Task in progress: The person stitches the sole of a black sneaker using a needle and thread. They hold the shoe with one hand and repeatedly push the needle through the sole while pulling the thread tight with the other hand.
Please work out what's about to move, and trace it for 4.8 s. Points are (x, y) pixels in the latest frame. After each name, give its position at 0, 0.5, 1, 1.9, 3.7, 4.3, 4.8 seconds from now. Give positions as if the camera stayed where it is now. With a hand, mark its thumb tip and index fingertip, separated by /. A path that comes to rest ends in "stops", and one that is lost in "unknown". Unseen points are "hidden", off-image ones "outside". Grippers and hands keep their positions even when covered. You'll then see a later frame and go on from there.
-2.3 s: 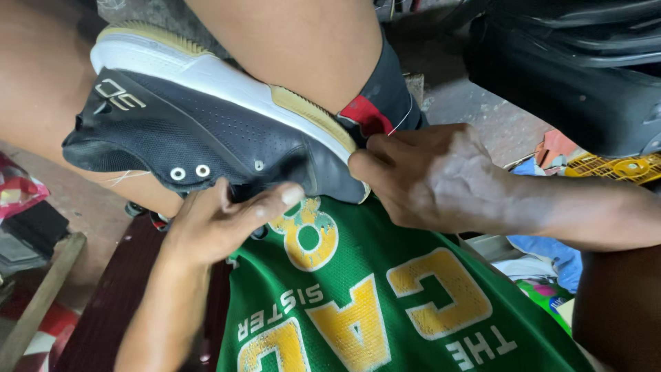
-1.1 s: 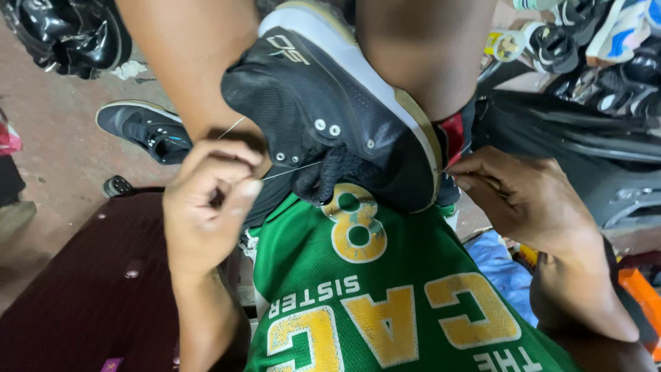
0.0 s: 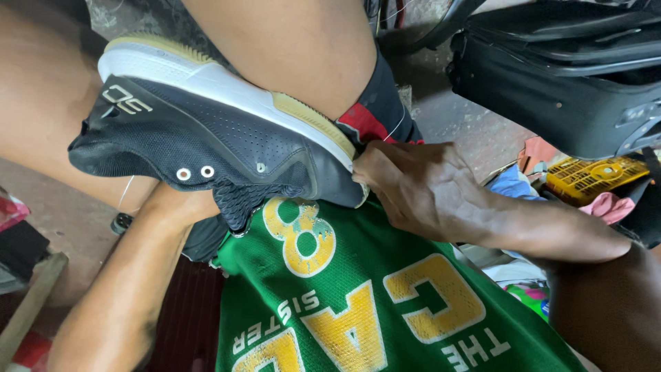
black sneaker with white and tan sole: (217, 126) (221, 128) (223, 122) (232, 124) (227, 134) (228, 129) (226, 127)
stitching awl needle: hidden hidden (371, 156) (441, 154) hidden (448, 165) (383, 165)
white thread: (125, 192) (115, 189) (383, 131) (385, 158) (378, 200) (390, 167) (383, 156)
left hand: (258, 176)/(258, 145) (257, 181)/(257, 150) (258, 185)/(257, 153) (371, 213)/(355, 183) (399, 220)/(358, 92) (191, 194)/(186, 180) (155, 199)/(136, 229)
right hand: (372, 178)/(364, 172) (379, 171)/(370, 166) (366, 171)/(410, 152) (402, 174)/(462, 151) unknown

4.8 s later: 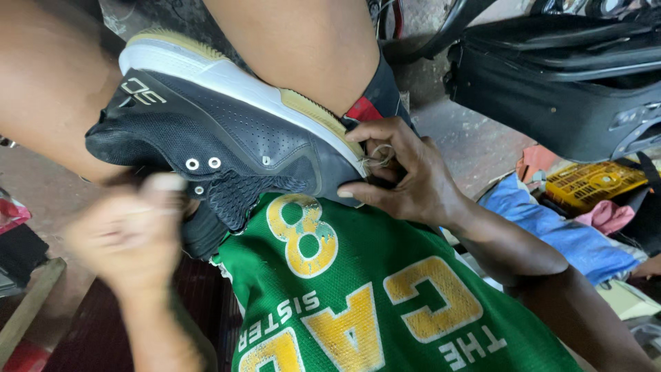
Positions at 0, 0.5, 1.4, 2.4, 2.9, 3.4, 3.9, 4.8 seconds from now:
black sneaker with white and tan sole: (227, 122) (224, 122) (227, 121) (210, 116) (227, 126) stops
stitching awl needle: (380, 161) (376, 159) (388, 164) (301, 170) (454, 34) (363, 161) stops
white thread: (380, 155) (132, 173) (122, 178) (108, 181) (117, 171) (378, 111) stops
left hand: (154, 197)/(135, 226) (100, 215)/(94, 194) (250, 167)/(238, 148) (249, 185)/(242, 153) (212, 207)/(205, 145) (234, 208)/(234, 144) (233, 209)/(235, 149) (268, 225)/(272, 168)
right hand: (343, 192)/(355, 135) (343, 188)/(352, 133) (371, 195)/(377, 147) (292, 158)/(315, 163) (455, 61)/(425, 69) (393, 174)/(369, 150) (399, 176)/(368, 153) (396, 185)/(371, 161)

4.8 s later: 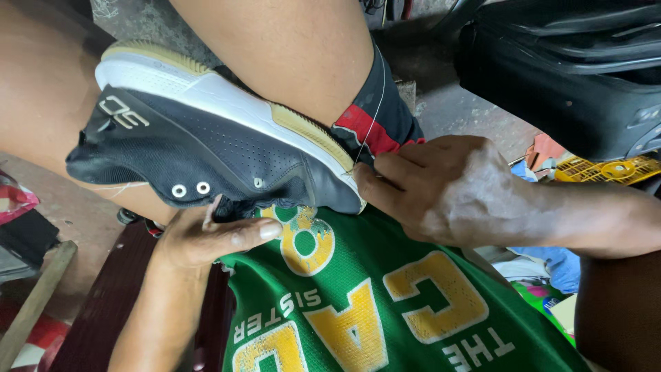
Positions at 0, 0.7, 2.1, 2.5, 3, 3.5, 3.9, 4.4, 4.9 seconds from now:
black sneaker with white and tan sole: (215, 136) (220, 124) (233, 127) (221, 125) (219, 122) (219, 123) (225, 123) stops
stitching awl needle: (353, 173) (374, 164) (386, 155) (369, 161) (357, 163) (362, 161) (366, 158) (371, 156) (426, 123)
white thread: (374, 116) (191, 208) (199, 207) (168, 223) (115, 187) (117, 184) (111, 182) (376, 123) (382, 141)
left hand: (265, 233)/(267, 174) (155, 210)/(151, 207) (200, 212)/(170, 200) (119, 223)/(134, 238) (253, 174)/(253, 138) (262, 171)/(262, 138) (262, 179)/(262, 145) (259, 182)/(256, 147) (232, 181)/(231, 156)
right hand: (390, 196)/(364, 173) (382, 166)/(388, 165) (383, 159)/(380, 149) (381, 166)/(377, 155) (384, 174)/(382, 166) (371, 175)/(368, 170) (374, 169)/(371, 163) (367, 171)/(412, 155) (407, 144)/(479, 124)

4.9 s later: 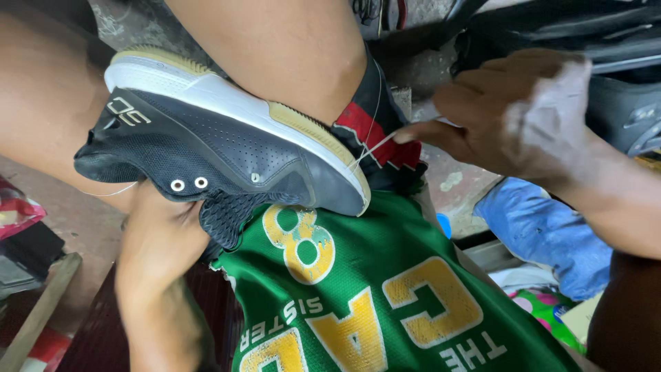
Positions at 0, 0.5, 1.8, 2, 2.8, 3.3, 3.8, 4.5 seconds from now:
black sneaker with white and tan sole: (219, 136) (231, 130) (223, 111) (227, 109) (222, 131) (210, 140) (199, 147) (214, 144)
stitching awl needle: (413, 129) (437, 145) hidden hidden (398, 165) (366, 184) (338, 187) (367, 183)
white thread: (374, 148) (378, 151) (420, 67) (395, 71) (370, 163) (178, 221) (102, 185) (105, 187)
left hand: (227, 190)/(225, 166) (370, 177)/(364, 156) (411, 194)/(342, 48) (414, 188)/(340, 38) (171, 200)/(180, 195) (194, 211)/(172, 238) (17, 235)/(8, 226) (211, 188)/(203, 183)
right hand: (396, 150)/(465, 129) (396, 172)/(448, 142) outside outside (390, 211)/(381, 140) (329, 208)/(333, 154) (307, 207)/(312, 161) (357, 228)/(344, 133)

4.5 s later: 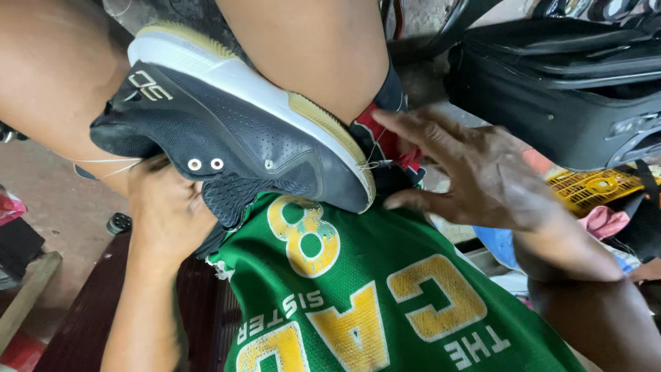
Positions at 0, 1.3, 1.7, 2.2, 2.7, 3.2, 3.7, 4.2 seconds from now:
black sneaker with white and tan sole: (232, 122) (232, 123) (243, 118) (233, 117) (178, 98) (230, 120) stops
stitching awl needle: (398, 163) (448, 155) (440, 108) (381, 158) (240, 120) (312, 145) (363, 161) (359, 159)
white thread: (114, 162) (379, 159) (275, 165) (129, 173) (76, 177) (391, 118) (381, 117) (381, 117)
left hand: (228, 168)/(219, 164) (229, 171)/(224, 157) (168, 149)/(185, 141) (248, 173)/(239, 155) (225, 176)/(214, 162) (196, 215)/(221, 134) (254, 193)/(253, 142) (253, 192)/(252, 137)
right hand: (384, 212)/(377, 110) (404, 163)/(415, 156) (429, 126)/(423, 148) (353, 173)/(372, 182) (236, 125)/(272, 135) (442, 38)/(411, 51) (393, 173)/(368, 150) (396, 172)/(365, 151)

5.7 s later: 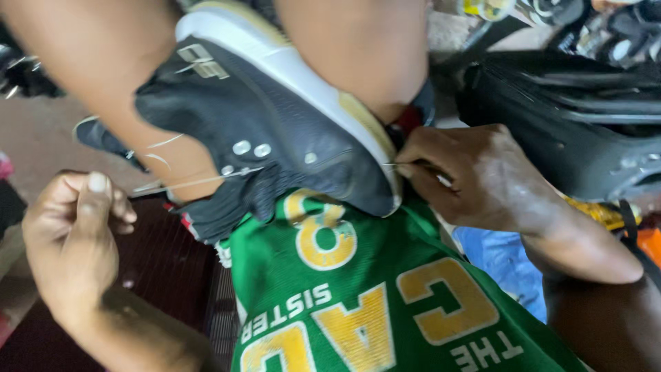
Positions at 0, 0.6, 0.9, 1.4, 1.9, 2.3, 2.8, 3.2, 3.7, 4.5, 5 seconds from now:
black sneaker with white and tan sole: (274, 112) (271, 120) (271, 119) (271, 110) (264, 111) (268, 113) (271, 113) (273, 113) (293, 113) (309, 110) (294, 116)
stitching awl needle: (418, 167) (404, 164) (404, 166) (393, 165) (398, 163) (402, 161) (407, 159) (465, 134) (467, 157) (494, 165) hidden
white thread: (196, 182) (233, 185) (208, 197) (162, 148) (161, 150) (156, 147) (414, 138) (410, 152) (421, 161) (410, 176) (415, 131)
left hand: (95, 179)/(110, 197) (224, 199)/(199, 177) (154, 215)/(159, 211) (287, 171)/(291, 132) (293, 166)/(296, 138) (289, 173)/(294, 146) (288, 177)/(290, 143) (252, 167)/(249, 141) (399, 197)/(398, 171) (395, 191)/(429, 115) (422, 221)/(402, 89)
right hand: (412, 168)/(414, 164) (404, 173)/(403, 162) (405, 174)/(403, 163) (415, 182)/(405, 167) (406, 179)/(402, 174) (406, 171)/(409, 172) (402, 174)/(452, 161) (447, 153)/(514, 141) (438, 174)/(490, 159) (455, 192)/(462, 188) (468, 120)/(480, 110)

